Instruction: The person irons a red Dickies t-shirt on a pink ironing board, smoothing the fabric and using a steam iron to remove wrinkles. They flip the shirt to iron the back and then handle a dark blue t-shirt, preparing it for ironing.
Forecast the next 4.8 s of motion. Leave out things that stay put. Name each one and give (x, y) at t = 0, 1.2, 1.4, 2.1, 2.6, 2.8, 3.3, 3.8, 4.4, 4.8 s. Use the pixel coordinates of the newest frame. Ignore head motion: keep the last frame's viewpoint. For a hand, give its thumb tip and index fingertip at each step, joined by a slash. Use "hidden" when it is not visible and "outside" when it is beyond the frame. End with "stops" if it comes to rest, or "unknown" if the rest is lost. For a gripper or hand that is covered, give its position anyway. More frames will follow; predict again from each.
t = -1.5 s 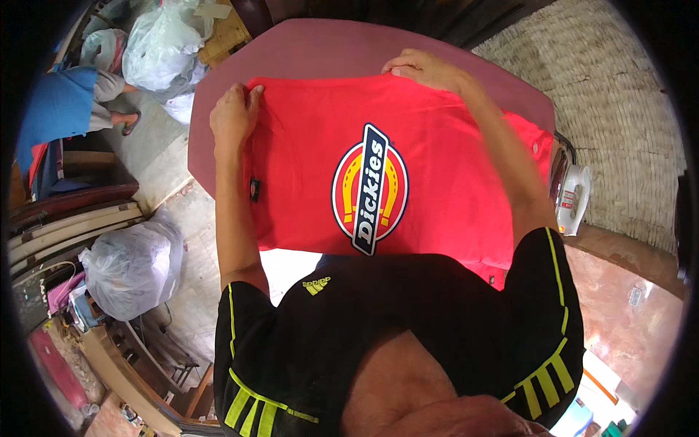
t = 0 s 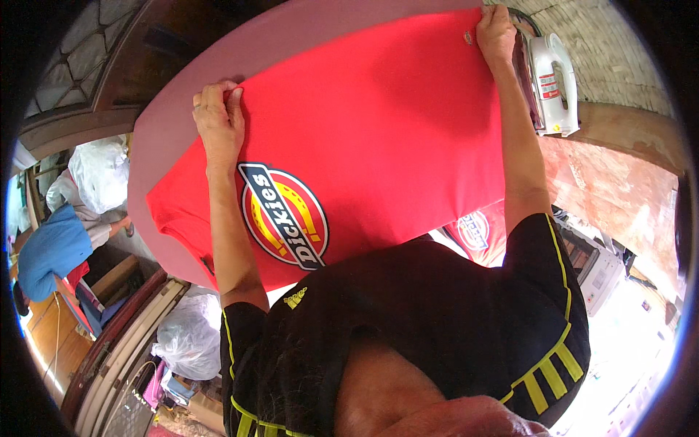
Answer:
red Dickies sleeveless shirt: (355, 147) (372, 138) stops
white steam iron: (549, 85) (547, 94) (553, 92) (496, 81) (496, 56) (511, 57) (433, 42) (333, 69) (376, 105) (361, 182)
left hand: (237, 90)/(233, 82) (465, 54)/(461, 19) (463, 51)/(462, 19) (439, 36)/(442, 5) (334, 62)/(307, 32) (334, 57)/(310, 28) (269, 68)/(261, 50) (230, 82)/(226, 77) (264, 135)/(223, 126) (263, 180)/(226, 179)
right hand: (485, 15)/(493, 14) (559, 77)/(555, 80) (562, 71)/(561, 85) (505, 66)/(511, 54) (501, 10)/(500, 10) (512, 16)/(510, 30) (413, 9)/(424, 11) (323, 54)/(335, 39) (336, 73)/(349, 72) (347, 170)/(361, 153)

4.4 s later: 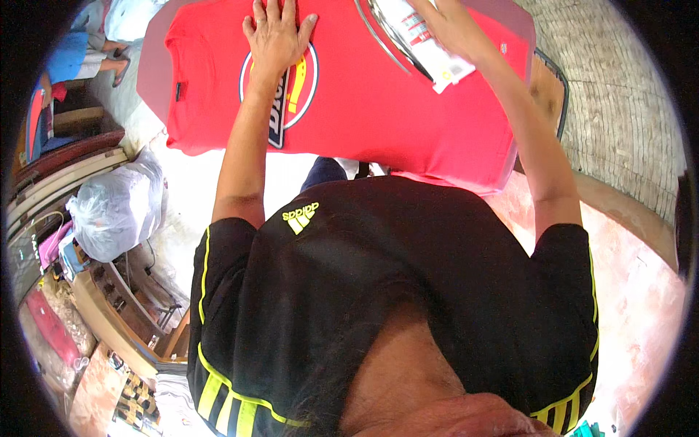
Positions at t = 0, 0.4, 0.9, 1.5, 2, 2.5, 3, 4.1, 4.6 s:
red Dickies sleeveless shirt: (349, 87) (349, 87) (343, 65) (283, 61) (282, 68) (294, 65) (307, 66) (336, 82) (345, 80)
white steam iron: (417, 38) (369, 81) outside outside (208, 6) outside outside (190, 64) outside
left hand: (311, 19)/outside (282, 53)/(252, 36) (210, 4)/(191, 14) (186, 25)/(174, 23) (174, 44)/(161, 47) (172, 44)/(166, 44) (177, 39)/(177, 41) (182, 122)/(176, 129) (266, 20)/(249, 7)
right hand: outside/(412, 11) (367, 61)/(382, 64) outside outside outside outside outside (184, 49)/(192, 35) outside

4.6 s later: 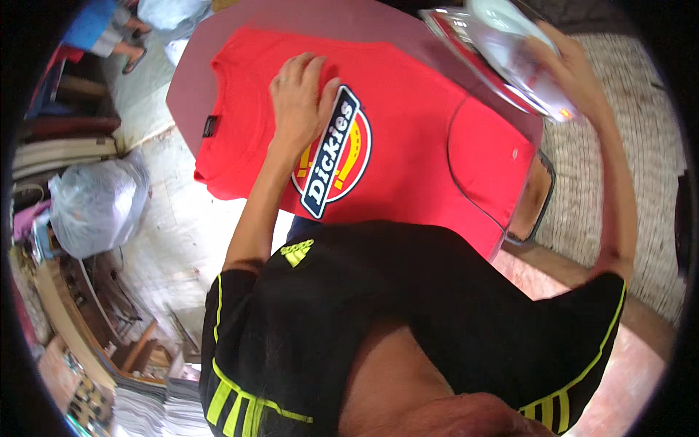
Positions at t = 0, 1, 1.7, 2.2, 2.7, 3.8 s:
white steam iron: (505, 57) (414, 105) (463, 197) (497, 176) (476, 223) (532, 198)
left hand: (333, 82)/(319, 60) (310, 53)/(310, 28) (373, 73)/(376, 40) (416, 101)/(430, 70) (388, 229)/(406, 200) (360, 239)/(359, 238)
right hand: (528, 43)/(525, 36) (430, 94)/(438, 90) (487, 195)/(491, 191) (526, 142)/(534, 121) (500, 231)/(508, 220) (553, 190)/(567, 190)

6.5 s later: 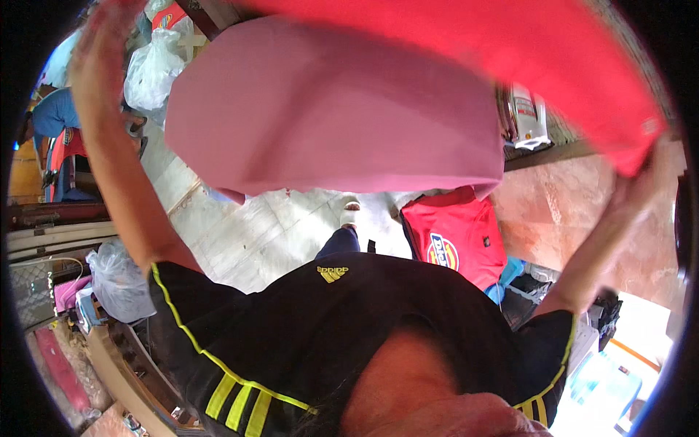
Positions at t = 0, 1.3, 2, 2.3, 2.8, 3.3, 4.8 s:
red Dickies sleeveless shirt: (491, 38) (349, 153) (351, 121) (350, 122) (348, 132) (350, 114) (350, 82)
left hand: (119, 13)/outside (244, 194)/(233, 187) (252, 124)/(251, 126) (256, 136)/(251, 122) (248, 112)/(242, 101) (274, 37)/(269, 34) (408, 57)/(406, 38)
right hand: (660, 131)/(649, 110) (466, 229)/(470, 226) (463, 123)/(471, 119) (458, 130)/(461, 122) (460, 134)/(462, 123) (398, 26)/(400, 25) (533, 103)/(538, 97)

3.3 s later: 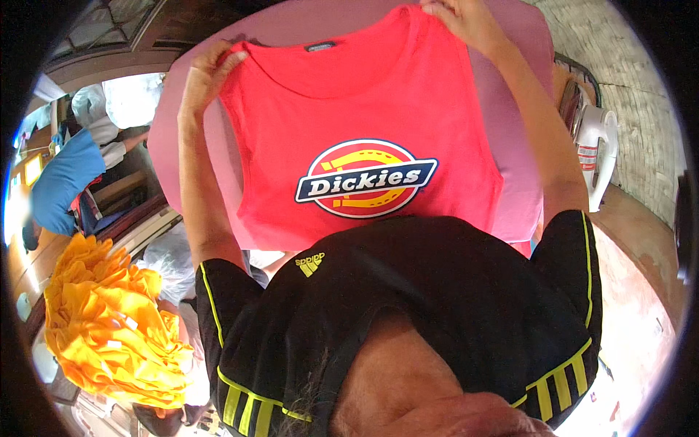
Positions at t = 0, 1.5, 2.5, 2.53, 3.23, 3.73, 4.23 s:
white steam iron: (590, 155) (577, 140) (486, 100) (484, 91) (487, 72) (464, 65) (409, 88)
left hand: (243, 55)/(236, 46) (444, 60)/(441, 28) (436, 3)/outside (431, 2)/outside outside (273, 34)/(270, 12) (236, 40)/(234, 45)
right hand: (428, 9)/(431, 6) (599, 141)/(607, 130) (498, 83)/(511, 72) (495, 69)/(508, 60) (491, 39)/(502, 29) (459, 34)/(466, 20) (421, 92)/(420, 67)

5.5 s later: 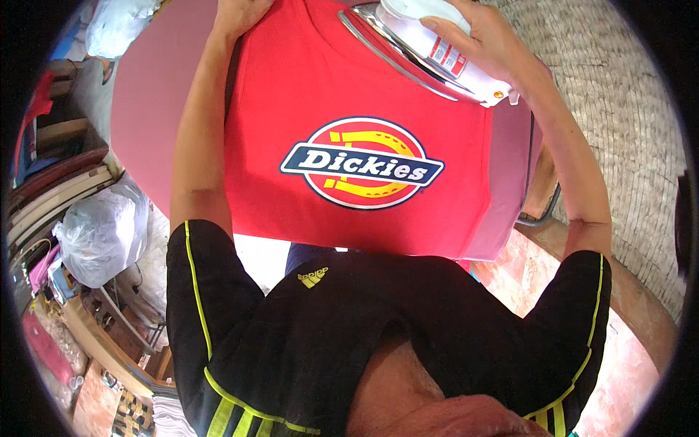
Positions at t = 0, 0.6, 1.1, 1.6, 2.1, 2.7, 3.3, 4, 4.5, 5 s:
red Dickies sleeveless shirt: (360, 147) (355, 158) (346, 143) (339, 149) (338, 153) (345, 148) (328, 160) (358, 153) (368, 129) (368, 129)
white steam iron: (431, 49) (355, 70) (360, 42) (332, 28) (322, 24) (333, 17) (324, 21) (226, 163) (219, 129) (612, 261)
left hand: outside outside outside outside outside outside (213, 84)/(195, 83) (214, 208)/(189, 202) (194, 209)/(182, 206) (316, 103)/(313, 79)
right hand: (433, 30)/(437, 13) (350, 58)/(368, 34) (340, 7)/(372, 3) outside outside outside outside (229, 156)/(222, 128) (216, 128)/(223, 91) (639, 240)/(637, 228)

